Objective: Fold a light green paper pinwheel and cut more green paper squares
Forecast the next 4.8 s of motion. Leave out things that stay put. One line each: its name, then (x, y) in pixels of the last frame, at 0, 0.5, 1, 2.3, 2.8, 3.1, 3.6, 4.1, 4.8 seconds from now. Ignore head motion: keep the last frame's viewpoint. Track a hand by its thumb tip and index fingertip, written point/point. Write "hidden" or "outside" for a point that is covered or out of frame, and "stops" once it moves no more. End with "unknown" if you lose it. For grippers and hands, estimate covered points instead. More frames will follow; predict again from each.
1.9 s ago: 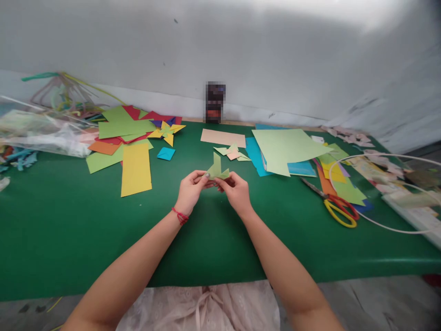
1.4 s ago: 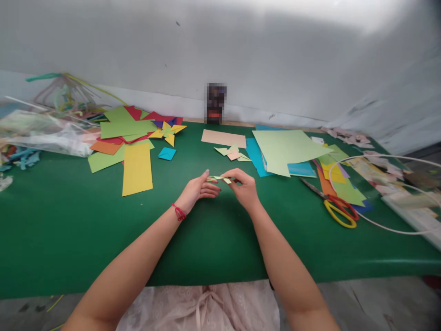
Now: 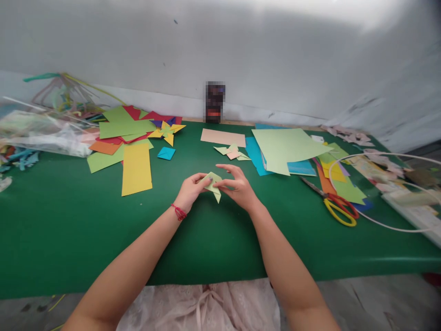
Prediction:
folded light green paper blade: (214, 184) (215, 181) (215, 177) (215, 178) (214, 177) (214, 176) (217, 175) (222, 174) (223, 174)
left hand: (213, 179)/(213, 178) (213, 178)/(213, 179) (214, 179)/(214, 179) (221, 186)/(218, 177) (217, 182)/(217, 178) (217, 181)/(216, 178) (215, 179)/(216, 178) stops
right hand: (219, 186)/(213, 187) (219, 187)/(214, 188) (219, 181)/(220, 181) (222, 176)/(222, 176) (222, 176)/(221, 176) (223, 176)/(222, 177) (217, 178)/(223, 166) (223, 173)/(223, 179) (224, 173)/(224, 181)

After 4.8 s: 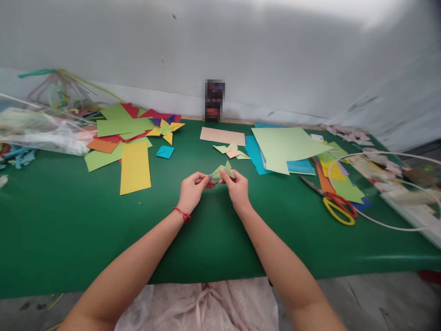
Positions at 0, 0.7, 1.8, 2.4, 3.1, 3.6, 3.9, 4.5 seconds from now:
left hand: (212, 176)/(211, 180) (217, 181)/(216, 183) (219, 182)/(217, 187) (219, 182)/(219, 188) (219, 183)/(218, 190) (219, 184)/(218, 192) (218, 183)/(218, 191) (219, 182)/(218, 188)
right hand: (223, 172)/(223, 180) (218, 176)/(221, 183) (218, 176)/(219, 174) (218, 178)/(219, 177) (218, 179)/(223, 183) (222, 173)/(223, 183) (231, 167)/(231, 178) (222, 172)/(225, 183)

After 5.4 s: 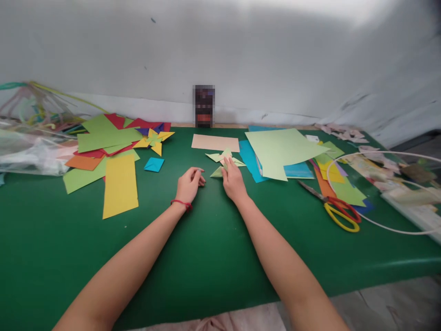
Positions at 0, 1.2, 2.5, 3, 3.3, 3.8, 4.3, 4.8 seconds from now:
folded light green paper blade: (220, 173) (216, 180) (233, 170) (229, 172) (228, 174) (227, 173) (225, 174) (222, 169)
light green paper pinwheel with peach center: (225, 158) (207, 174) (209, 173) (210, 174) (210, 174) (208, 172) stops
right hand: (222, 169)/(222, 158) (219, 178)/(214, 181) (226, 170)/(227, 168) (223, 172)/(229, 171) (221, 174)/(225, 174) (220, 173)/(224, 175) (217, 174)/(224, 177) (225, 170)/(223, 168)

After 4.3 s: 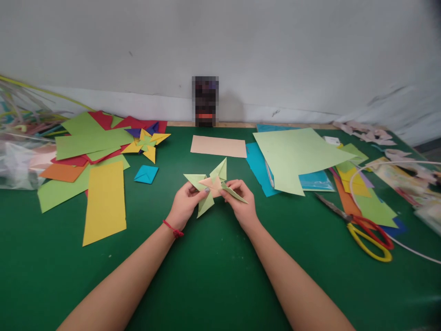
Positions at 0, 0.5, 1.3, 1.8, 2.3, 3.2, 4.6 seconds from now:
folded light green paper blade: (231, 190) (227, 184) (226, 189) (226, 190) (232, 185) (216, 195) (219, 193)
light green paper pinwheel with peach center: (212, 187) (210, 184) (209, 184) (210, 184) (215, 177) (207, 189) (207, 189)
right hand: (222, 191)/(230, 194) (232, 186)/(229, 184) (226, 188)/(226, 190) (224, 190)/(226, 192) (229, 187)/(231, 182) (218, 201)/(214, 192) (221, 195)/(218, 193)

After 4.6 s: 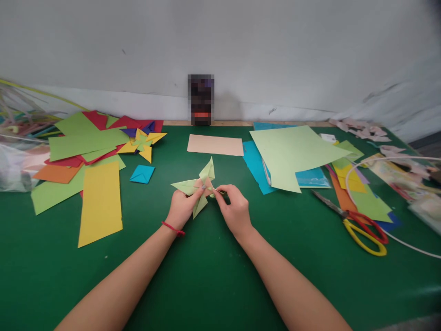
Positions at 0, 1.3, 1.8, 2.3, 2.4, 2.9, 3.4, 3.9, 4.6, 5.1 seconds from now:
folded light green paper blade: (216, 191) (216, 193) (216, 194) (214, 198) (215, 196) (215, 199) (214, 194) (214, 197) stops
right hand: (218, 194)/(215, 192) (218, 191)/(216, 192) (217, 192)/(214, 192) (214, 194)/(212, 195) (214, 193)/(215, 191) (214, 193)/(217, 196) (213, 195)/(216, 195) (213, 195)/(217, 196) (214, 194)/(218, 200) (213, 195)/(218, 201)

